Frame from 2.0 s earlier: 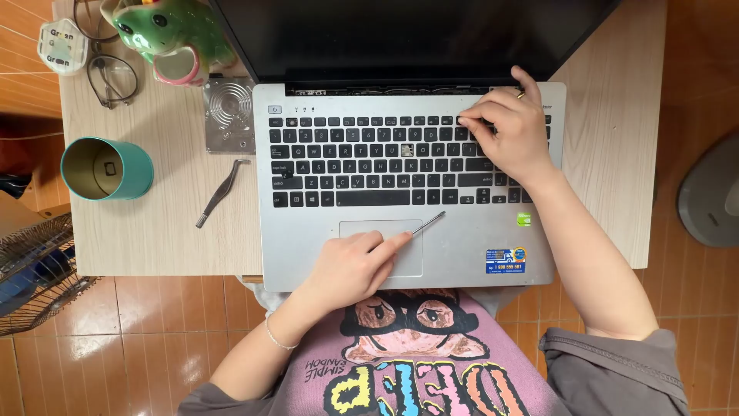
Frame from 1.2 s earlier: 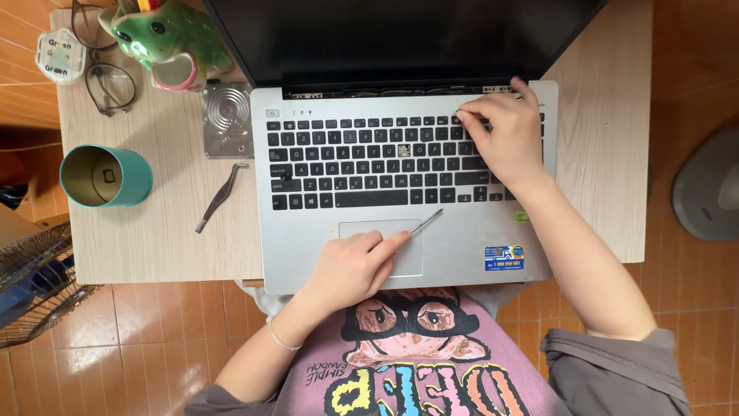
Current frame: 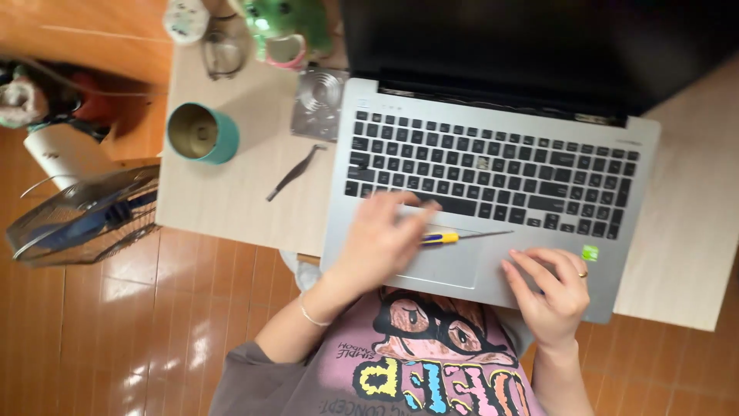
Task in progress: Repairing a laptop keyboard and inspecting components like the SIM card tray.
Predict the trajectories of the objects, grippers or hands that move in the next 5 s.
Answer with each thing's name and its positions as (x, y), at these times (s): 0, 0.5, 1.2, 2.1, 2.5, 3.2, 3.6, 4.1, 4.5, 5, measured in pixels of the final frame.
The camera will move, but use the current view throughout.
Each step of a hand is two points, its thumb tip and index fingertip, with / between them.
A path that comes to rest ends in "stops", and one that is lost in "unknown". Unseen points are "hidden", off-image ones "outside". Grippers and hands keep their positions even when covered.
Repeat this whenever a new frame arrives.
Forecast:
small black keycap: (360, 165) (360, 170) (452, 284) (380, 113) (379, 112) (379, 110) (376, 113) stops
left hand: (416, 231)/(435, 205) (359, 176)/(356, 165) (434, 294)/(446, 283) (376, 111)/(378, 108) (378, 111)/(377, 110) (379, 111)/(376, 107) (379, 109)/(375, 94) (356, 98)/(353, 91) (345, 82)/(339, 77) (343, 82)/(338, 77)
right hand: (503, 266)/(513, 254) (497, 255)/(501, 245) (456, 273)/(461, 270) (411, 125)/(404, 113) (409, 130)/(397, 116) (408, 129)/(390, 113) (404, 144)/(383, 115) (414, 141)/(387, 117) (394, 148)/(393, 135) (406, 144)/(382, 123)

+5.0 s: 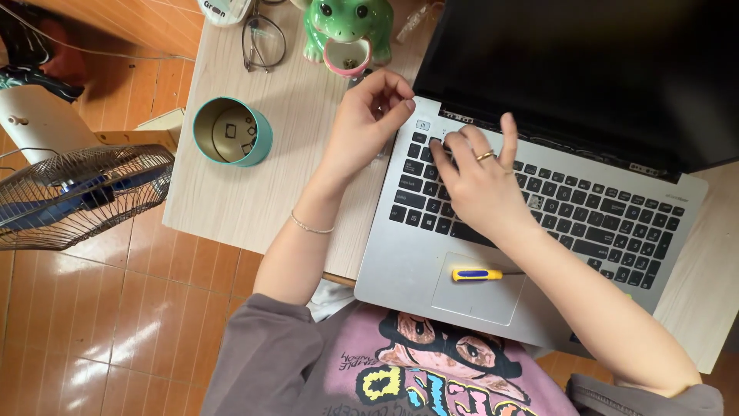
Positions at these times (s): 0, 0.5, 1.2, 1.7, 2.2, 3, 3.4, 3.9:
yellow and blue screwdriver: (502, 274) (502, 274) (502, 274) (486, 268) (418, 216) (392, 182) (396, 180) (398, 179)
left hand: (412, 102)/(407, 97) (412, 106)/(408, 99) (412, 112)/(409, 105) (494, 286)/(488, 272) (422, 233)/(429, 210) (400, 200)/(404, 176) (398, 199)/(411, 174) (404, 199)/(413, 172)
right hand: (456, 172)/(436, 147) (447, 166)/(434, 144) (452, 173)/(434, 145) (586, 284)/(602, 268) (505, 310)/(503, 297) (498, 302)/(494, 291) stops

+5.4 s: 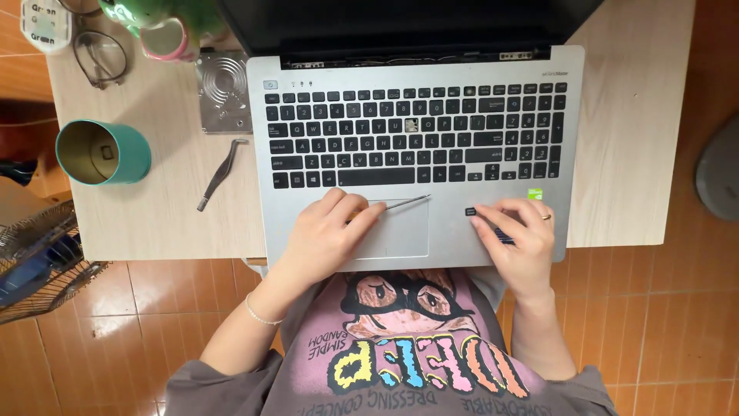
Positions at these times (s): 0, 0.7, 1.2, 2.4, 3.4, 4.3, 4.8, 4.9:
yellow and blue screwdriver: (380, 209) (387, 200) (385, 200) (384, 197) (385, 200) (388, 195) stops
small black keycap: (471, 211) (504, 175) (470, 91) (465, 91) (467, 93) (464, 89) stops
left hand: (366, 221)/(380, 203) (373, 220)/(389, 197) (371, 220)/(387, 195) (371, 217)/(385, 193) (374, 220)/(387, 195) (446, 124)/(449, 97) (399, 195)/(420, 157) (376, 223)/(398, 186)
right hand: (474, 221)/(479, 208) (508, 175)/(511, 167) (477, 89)/(477, 85) (470, 89)/(472, 88) (484, 127)/(473, 95) (477, 131)/(475, 114) (542, 107)/(527, 57) (555, 95)/(559, 49)

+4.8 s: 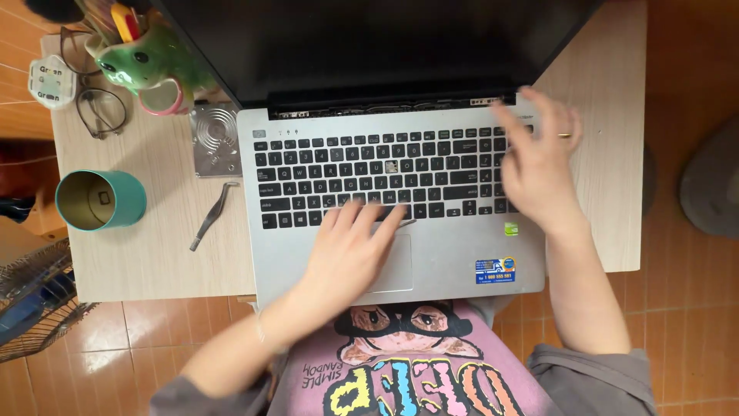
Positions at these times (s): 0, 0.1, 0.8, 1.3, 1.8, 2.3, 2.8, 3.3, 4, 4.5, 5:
yellow and blue screwdriver: (372, 237) (373, 238) (391, 228) (384, 241) (378, 249) (377, 213) (408, 174) (408, 174) (403, 173) (395, 174) (377, 199)
left hand: (380, 239)/(399, 204) (360, 265)/(380, 230) (392, 235)/(388, 224) (385, 247)/(381, 238) (378, 256)/(376, 246) (372, 227)/(376, 204) (399, 198)/(412, 159) (406, 191)/(413, 156) (403, 192)/(410, 157) (398, 188)/(404, 160) (375, 217)/(383, 188)
right hand: (514, 152)/(496, 109) (525, 142)/(524, 102) (453, 195)/(452, 164) (448, 199)/(451, 166) (433, 205)/(435, 168) (428, 208)/(434, 169) (449, 165)/(444, 139) (441, 180)/(440, 151) (451, 172)/(445, 148) (450, 172)/(448, 132) (433, 174)/(444, 131)

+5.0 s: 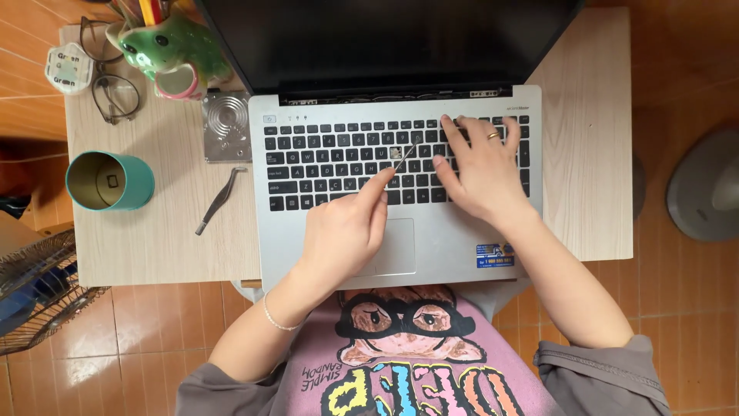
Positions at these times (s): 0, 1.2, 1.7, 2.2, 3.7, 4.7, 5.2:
yellow and blue screwdriver: (385, 179) (352, 198) (346, 206) (333, 216) (378, 235) (381, 238) (380, 243)
left hand: (382, 197)/(390, 169) (346, 221)/(352, 195) (342, 222)/(348, 198) (334, 232)/(333, 209) (375, 246)/(380, 226) (377, 252)/(383, 233) (375, 254)/(383, 235)
right hand: (437, 161)/(447, 120) (477, 155)/(501, 116) (496, 152)/(510, 118) (547, 172)/(565, 136) (453, 183)/(455, 158) (457, 197)/(451, 160) (458, 185)/(446, 156)

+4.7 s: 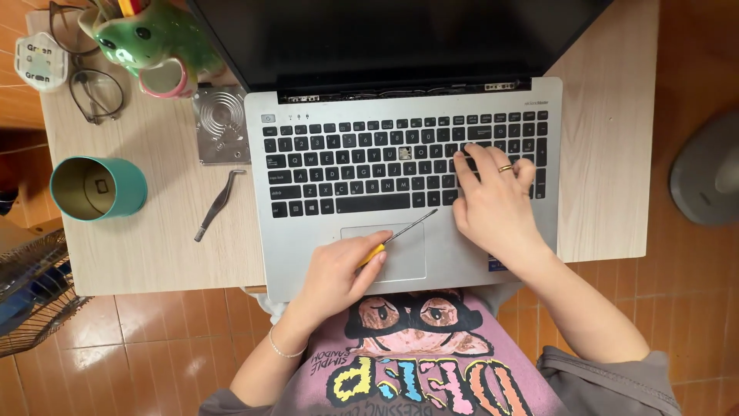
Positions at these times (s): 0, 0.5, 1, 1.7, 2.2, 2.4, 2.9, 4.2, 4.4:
yellow and blue screwdriver: (387, 242) (386, 246) (386, 247) (383, 249) (382, 248) (384, 248) (384, 244) (301, 270) (297, 270)
left hand: (383, 256)/(389, 235) (382, 258)/(389, 238) (381, 259)/(389, 240) (381, 261)/(388, 241) (382, 261)/(386, 240) (382, 261)/(386, 240) (381, 259)/(386, 238) (306, 281)/(300, 260) (302, 279)/(296, 260)
right hand: (465, 196)/(460, 157) (466, 183)/(454, 152) (467, 191)/(451, 150) (470, 189)/(460, 158) (461, 175)/(437, 143) (455, 176)/(439, 146) (465, 161)/(442, 153) (367, 226)/(372, 174) (346, 236)/(339, 185)

